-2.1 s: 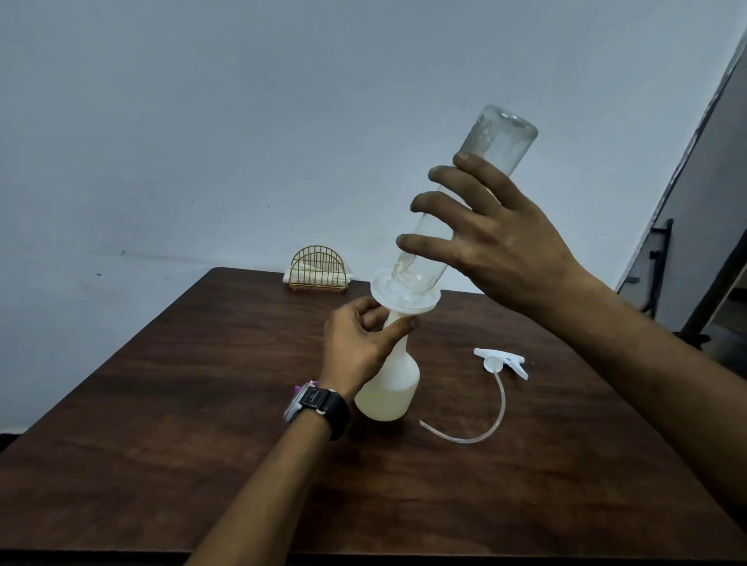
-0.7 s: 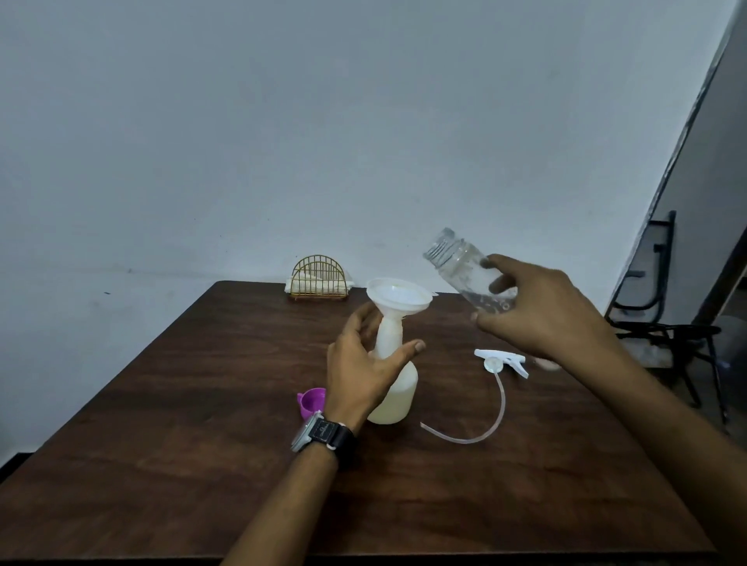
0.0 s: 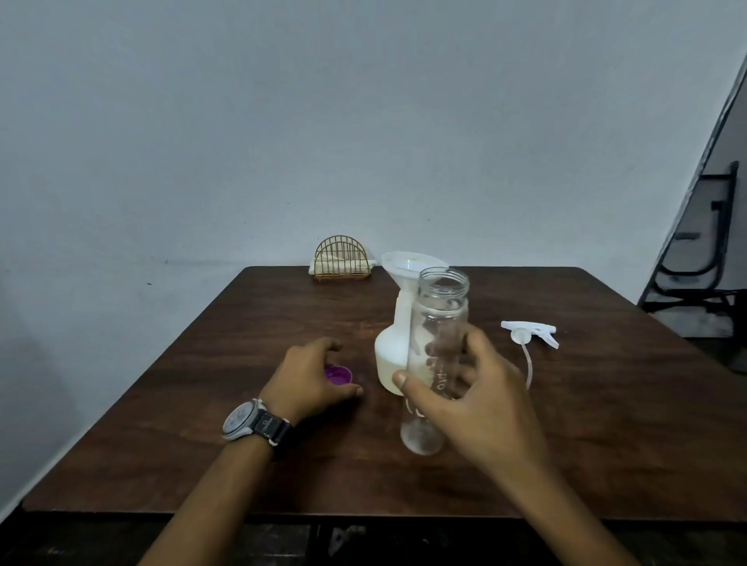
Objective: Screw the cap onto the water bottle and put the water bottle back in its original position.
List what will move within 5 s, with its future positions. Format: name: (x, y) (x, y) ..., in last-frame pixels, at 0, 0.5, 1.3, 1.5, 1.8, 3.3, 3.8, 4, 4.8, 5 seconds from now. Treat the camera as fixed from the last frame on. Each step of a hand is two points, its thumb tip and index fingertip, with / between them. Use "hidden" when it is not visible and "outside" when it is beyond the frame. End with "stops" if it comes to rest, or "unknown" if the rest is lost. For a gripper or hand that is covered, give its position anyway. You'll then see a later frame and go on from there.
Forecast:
clear water bottle: (433, 362) (408, 361) (403, 361) (407, 365) (405, 365) (409, 366) stops
purple bottle cap: (337, 376) (322, 274) (411, 273) (417, 286) (409, 284) (411, 289) (411, 289) (407, 289) (414, 291) (416, 291)
left hand: (364, 387)/(340, 339) (345, 287)/(329, 260) (439, 289)/(420, 260) (441, 304)/(421, 253) (429, 308)/(395, 246) (433, 368)/(417, 332) (432, 367)/(415, 327) (433, 365)/(415, 325) (431, 372)/(421, 343) (431, 374)/(425, 326)
right hand: (398, 382)/(431, 340) (375, 385)/(405, 332) (379, 379)/(406, 322) (379, 382)/(407, 329) (398, 402)/(432, 282) (407, 211)/(464, 273) (427, 214)/(429, 267) (411, 295)/(380, 274) (395, 308)/(375, 282) (390, 314)/(373, 290)

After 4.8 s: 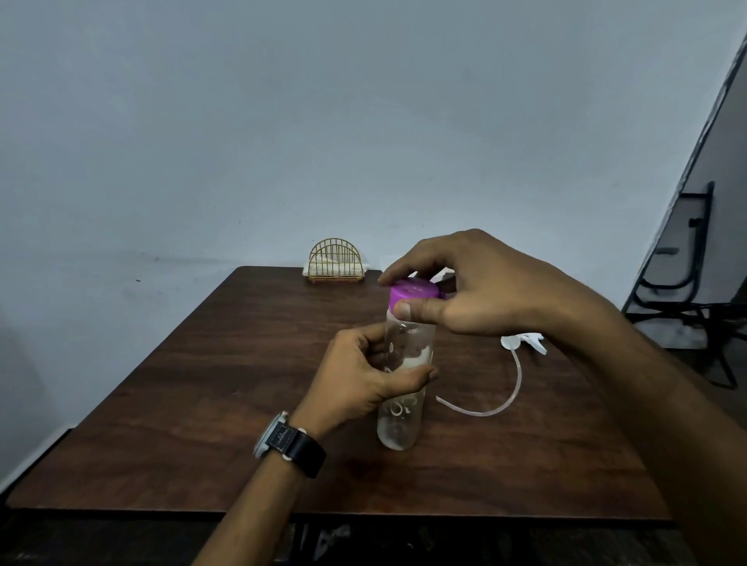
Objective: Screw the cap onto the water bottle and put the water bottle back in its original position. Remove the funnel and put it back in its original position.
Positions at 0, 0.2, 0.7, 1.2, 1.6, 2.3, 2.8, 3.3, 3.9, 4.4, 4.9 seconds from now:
clear water bottle: (406, 371) (407, 370) (418, 366) (417, 366) (439, 378) (486, 231) (457, 237) (454, 239) (456, 221) stops
purple bottle cap: (414, 294) (416, 294) (428, 292) (425, 295) (449, 303) (504, 180) (465, 200) stops
white plastic funnel: (407, 268) (407, 268) (407, 268) (407, 268) (407, 268) (407, 268) (407, 268) (407, 268) (407, 268) (407, 268) (419, 252)
left hand: (425, 374)/(416, 345) (426, 375)/(421, 329) (433, 376)/(413, 329) (441, 375)/(415, 325) (457, 393)/(449, 333) (361, 326)/(345, 307) (371, 333)/(354, 318) (373, 334)/(354, 317) (371, 336)/(349, 331) (378, 382)/(374, 322) (426, 378)/(376, 313)
right hand: (395, 310)/(375, 284) (390, 315)/(373, 292) (412, 308)/(388, 277) (410, 330)/(394, 268) (431, 366)/(432, 272) (480, 218)/(499, 165) (450, 228)/(467, 193) (443, 234)/(479, 191) (461, 172)/(494, 158) (389, 276)/(399, 232) (407, 275)/(401, 212)

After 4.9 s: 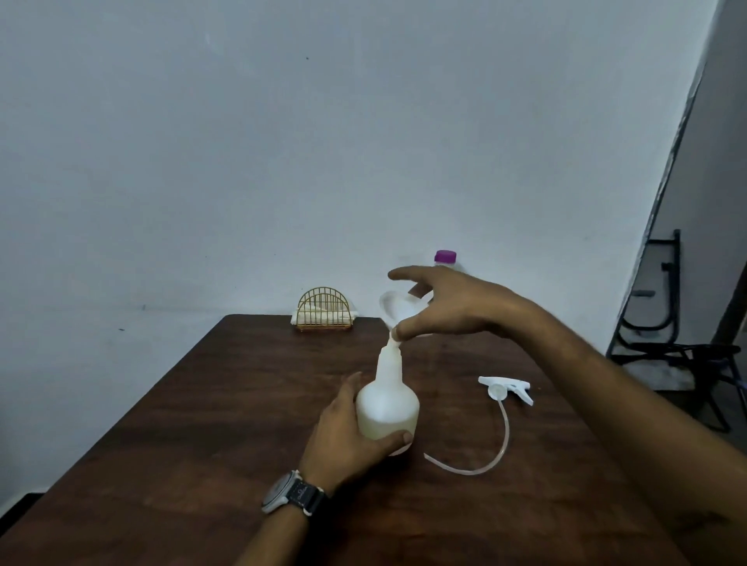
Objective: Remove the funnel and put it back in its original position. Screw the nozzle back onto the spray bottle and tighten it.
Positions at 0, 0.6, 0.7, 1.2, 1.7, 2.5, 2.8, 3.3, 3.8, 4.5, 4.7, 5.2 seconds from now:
white plastic funnel: (403, 310) (421, 332) (420, 324) (421, 326) (466, 299) (468, 319) (464, 325) (470, 330) stops
white trigger spray nozzle with tube: (504, 387) (504, 387) (504, 387) (504, 387) (504, 387) (504, 387) (504, 387) (504, 387) (491, 390) (468, 187) (471, 171) (493, 179)
left hand: (412, 437)/(362, 367) (410, 435)/(361, 367) (410, 434)/(361, 367) (412, 435)/(360, 368) (379, 410)/(336, 345) (369, 379)/(352, 338) (369, 380)/(348, 345) (367, 381)/(346, 352) (362, 435)/(354, 378) (414, 437)/(367, 367) (409, 438)/(367, 370) (409, 440)/(367, 374)
right hand: (391, 333)/(385, 271) (417, 360)/(406, 298) (419, 353)/(407, 293) (419, 356)/(408, 295) (455, 317)/(482, 291) (458, 326)/(480, 314) (452, 332)/(472, 331) (463, 355)/(474, 351) (479, 403)/(493, 393) (472, 218)/(493, 187) (470, 203)/(491, 178) (475, 218)/(503, 196)

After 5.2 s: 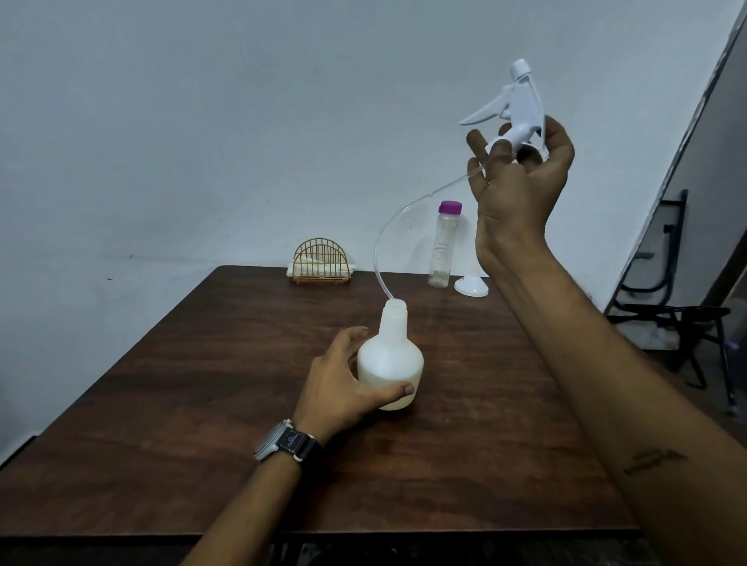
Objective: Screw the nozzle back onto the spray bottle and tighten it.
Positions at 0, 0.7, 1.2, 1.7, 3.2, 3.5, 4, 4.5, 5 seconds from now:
white trigger spray nozzle with tube: (519, 105) (502, 137) (418, 206) (393, 269) (394, 271) (390, 271) (388, 274) (392, 271) (395, 269)
right hand: (496, 152)/(530, 124) (492, 174)/(509, 144) (436, 235)/(430, 195) (404, 302)/(388, 274) (372, 307)/(415, 226) (387, 296)/(379, 237) (402, 290)/(368, 251) (382, 298)/(372, 230) (377, 300)/(390, 222)

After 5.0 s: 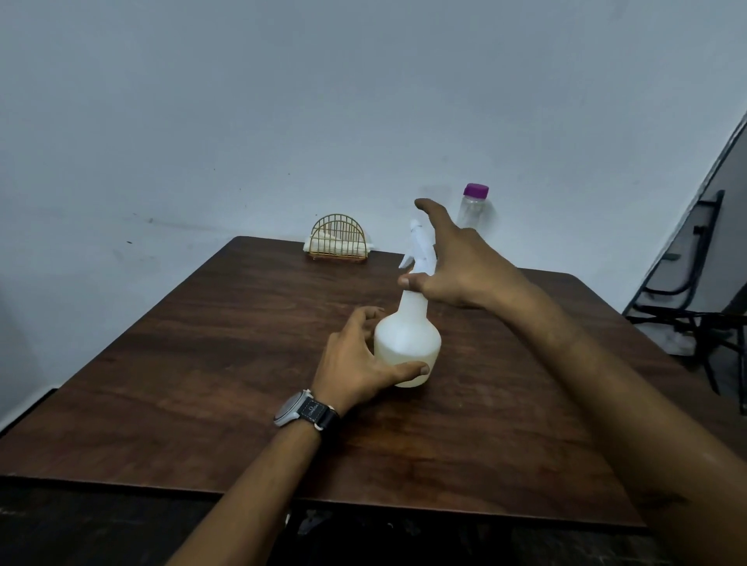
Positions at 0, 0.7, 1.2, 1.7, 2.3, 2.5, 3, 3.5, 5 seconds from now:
white trigger spray nozzle with tube: (419, 247) (428, 255) (431, 255) (434, 254) (424, 252) (424, 253) (421, 256) (430, 256) (420, 255)
left hand: (424, 366)/(381, 310) (427, 370)/(384, 311) (433, 370)/(386, 312) (436, 370)/(386, 312) (448, 370)/(393, 298) (458, 360)/(396, 302) (438, 375)/(387, 293) (456, 376)/(388, 294) (452, 358)/(390, 296)
right hand: (399, 278)/(417, 198) (407, 288)/(460, 221) (406, 286)/(457, 227) (402, 284)/(452, 247) (416, 290)/(441, 257) (416, 283)/(448, 249) (420, 289)/(434, 237) (417, 287)/(447, 241) (399, 295)/(450, 252)

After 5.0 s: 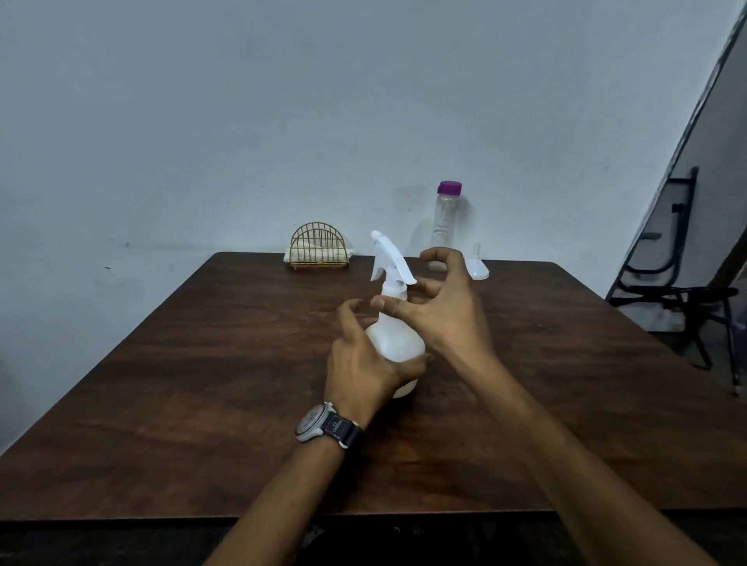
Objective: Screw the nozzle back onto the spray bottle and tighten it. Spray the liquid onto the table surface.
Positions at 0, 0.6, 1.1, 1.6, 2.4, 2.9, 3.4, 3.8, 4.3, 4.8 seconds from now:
white trigger spray nozzle with tube: (390, 259) (395, 260) (396, 263) (403, 260) (435, 272) (452, 292) (461, 316) (465, 317) (494, 322) (523, 337)
translucent white spray bottle: (397, 347) (397, 345) (398, 355) (401, 350) (422, 373) (522, 395) (546, 419) (549, 421) (583, 436) (632, 462)
left hand: (431, 358)/(366, 302) (433, 353)/(365, 304) (422, 391)/(359, 304) (436, 370)/(368, 322) (447, 413)/(394, 317) (309, 343)/(302, 328) (278, 319)/(273, 317) (291, 325)/(284, 318) (325, 325)/(317, 318) (375, 325)/(365, 318)
right hand: (372, 300)/(420, 253) (382, 298)/(426, 259) (401, 306)/(419, 246) (403, 300)/(415, 261) (401, 285)/(404, 292) (437, 316)/(441, 336) (450, 341)/(467, 361) (449, 334)/(461, 365) (476, 344)/(489, 372) (502, 356)/(522, 385)

